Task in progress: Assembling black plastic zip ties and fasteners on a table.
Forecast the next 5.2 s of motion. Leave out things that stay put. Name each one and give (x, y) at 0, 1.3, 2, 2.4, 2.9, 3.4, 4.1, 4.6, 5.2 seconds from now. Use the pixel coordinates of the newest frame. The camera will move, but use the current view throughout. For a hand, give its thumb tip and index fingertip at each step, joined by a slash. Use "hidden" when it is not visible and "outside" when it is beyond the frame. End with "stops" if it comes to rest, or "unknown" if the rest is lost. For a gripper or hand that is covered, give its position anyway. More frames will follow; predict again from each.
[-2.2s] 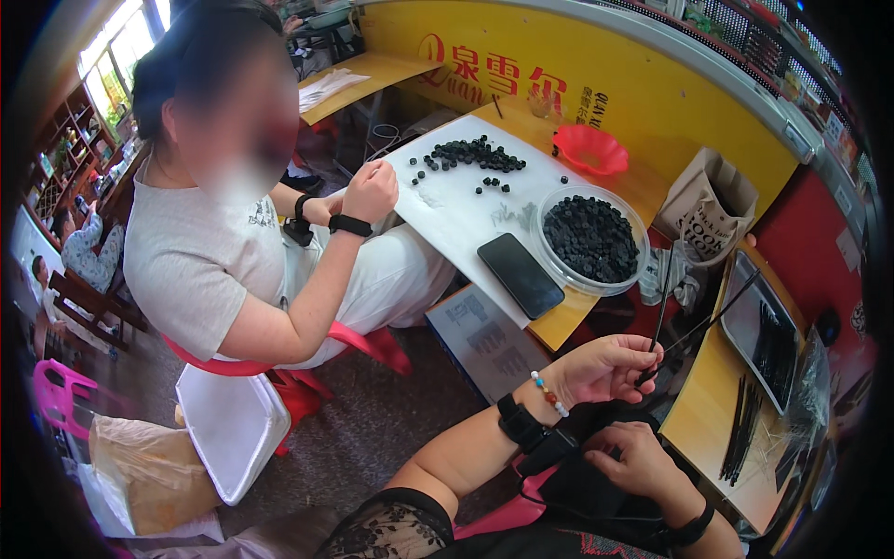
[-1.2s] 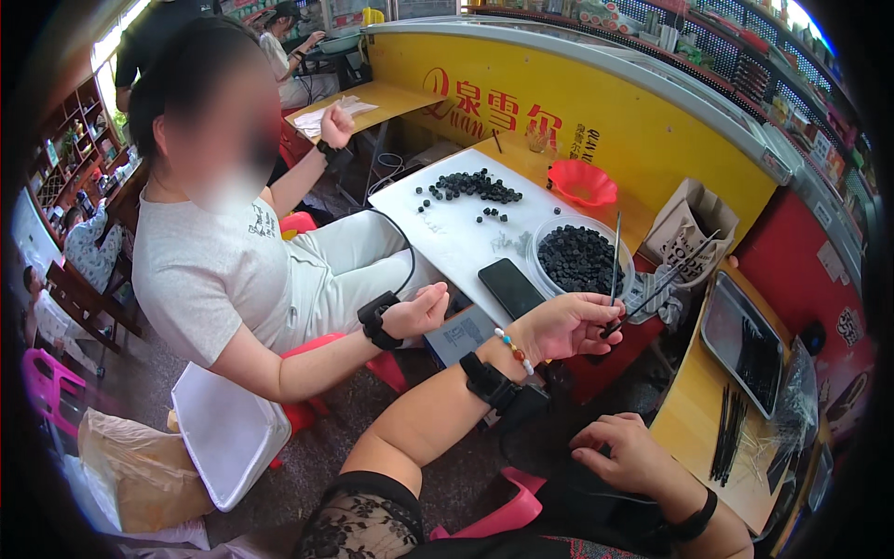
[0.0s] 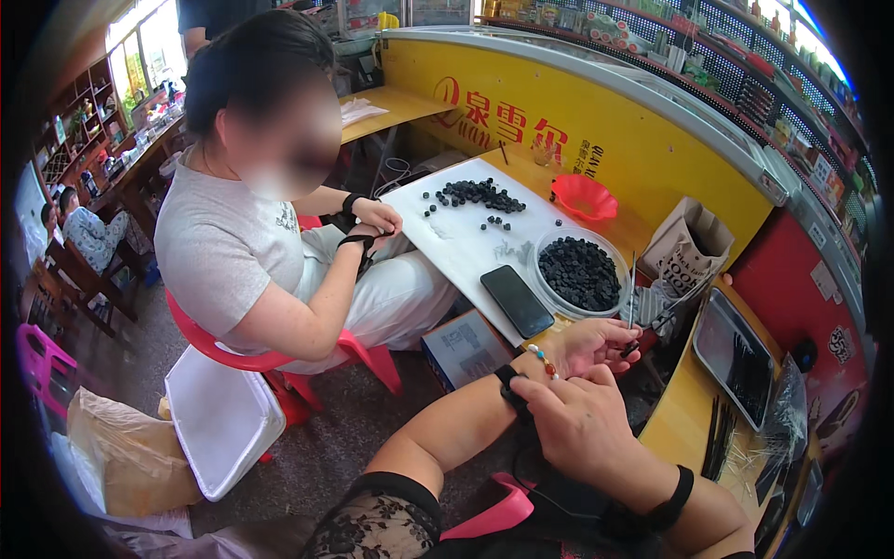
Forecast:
black plastic rod assembly with metal wire: (638, 316) (632, 324) (633, 321) (628, 311) (627, 312) (632, 312) (663, 357) (722, 434) (735, 471)
left hand: (633, 331)/(638, 331) (628, 339)/(630, 340) (624, 335)/(629, 334) (626, 337)/(631, 336) (627, 341)/(631, 340) (626, 342)/(631, 341) (647, 383)/(650, 382) (697, 459)/(698, 457) (719, 487)/(719, 485)
right hand: (541, 411)/(525, 386) (525, 414)/(517, 391) (542, 408)/(530, 391) (548, 425)/(546, 414) (548, 432)/(545, 421) (547, 433)/(544, 423) (665, 435)/(667, 421) (731, 459)/(726, 452) (742, 485)/(736, 485)

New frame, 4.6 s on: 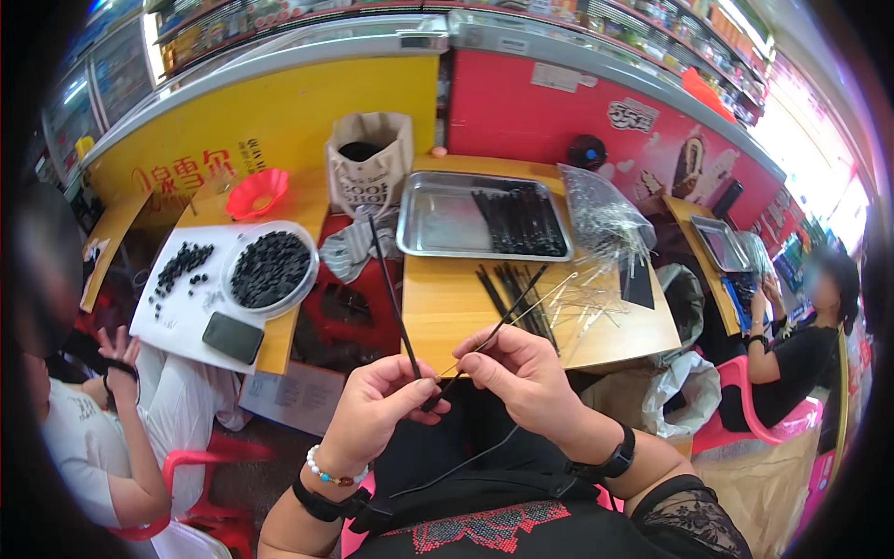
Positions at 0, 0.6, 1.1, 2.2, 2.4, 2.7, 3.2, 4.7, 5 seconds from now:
black plastic rod assembly with metal wire: (436, 338) (514, 353) (525, 348) (527, 335) (522, 338) (523, 341) (530, 340) (534, 318) (536, 311)
left hand: (427, 381)/(432, 377) (506, 383)/(509, 377) (522, 380)/(519, 379) (517, 367)/(522, 371) (517, 370)/(516, 366) (522, 380)/(522, 377) (529, 383)/(526, 382) (527, 356)/(525, 362) (534, 351)/(532, 354)
right hand: (469, 360)/(459, 353) (539, 363)/(532, 366) (553, 347)/(531, 355) (543, 347)/(537, 358) (545, 345)/(539, 355) (540, 350)/(536, 360) (548, 357)/(540, 367) (542, 336)/(547, 349) (546, 332)/(554, 344)

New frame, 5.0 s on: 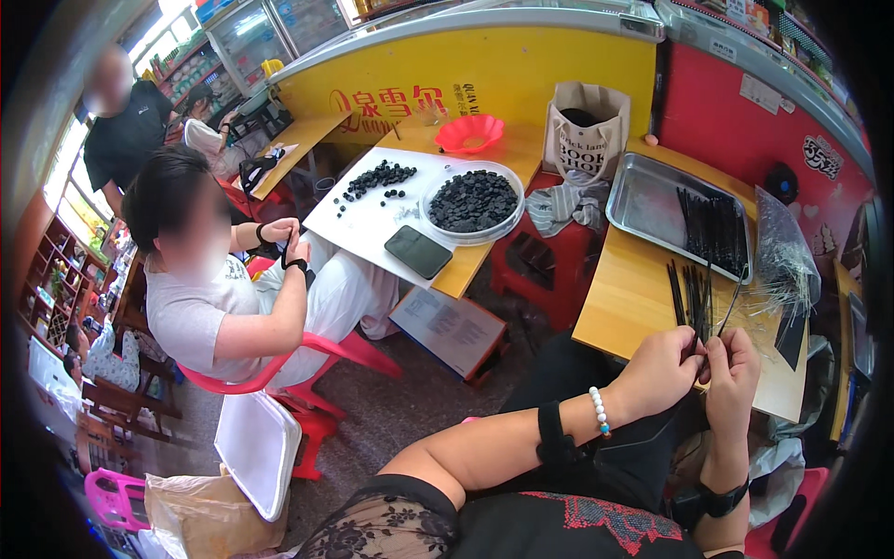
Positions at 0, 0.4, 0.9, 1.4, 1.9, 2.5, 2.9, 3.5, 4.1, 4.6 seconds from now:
black plastic rod assembly with metal wire: (712, 316) (707, 299) (655, 223) (655, 227) (663, 235) (669, 247) (676, 245) (693, 274) (706, 305) (708, 319)
left hand: (697, 354)/(694, 357) (704, 347)/(709, 344) (651, 249)/(661, 246) (648, 254)/(659, 252) (658, 261)/(666, 260) (667, 269)/(674, 268) (672, 267)/(680, 267) (653, 313)/(676, 323) (661, 341)/(678, 342) (660, 357)/(676, 354)
right hand: (714, 339)/(715, 354) (720, 309)/(715, 319) (558, 390)/(540, 352) (523, 371)/(516, 354) (527, 371)/(520, 355) (540, 370)/(533, 358) (551, 367)/(544, 351) (691, 308)/(682, 302) (706, 323)/(688, 315) (709, 334)/(694, 321)

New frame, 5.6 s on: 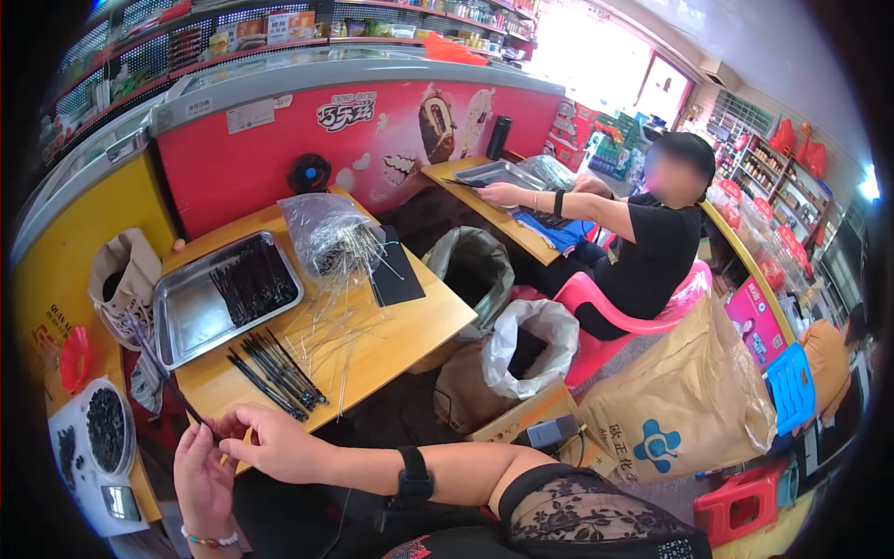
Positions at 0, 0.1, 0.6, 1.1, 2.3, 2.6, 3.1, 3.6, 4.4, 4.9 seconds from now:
black plastic rod assembly with metal wire: (170, 380) (179, 370) (277, 295) (254, 274) hidden hidden hidden hidden hidden hidden
left hand: (204, 429)/(211, 423) (205, 412)/(212, 406) (181, 401)/(192, 393) (157, 378)/(167, 371) (114, 376)/(127, 381) (118, 432)/(138, 417) (119, 413)/(131, 399) (93, 402)/(101, 384) (87, 417)/(93, 402) (98, 416)/(103, 400)
right hand: (228, 442)/(223, 426) (222, 431)/(211, 416) (285, 326)/(288, 336) (255, 286)/(268, 299) (272, 540)/(245, 533) (292, 472)/(278, 464) (282, 511)/(271, 506) (261, 537)/(247, 530) outside outside

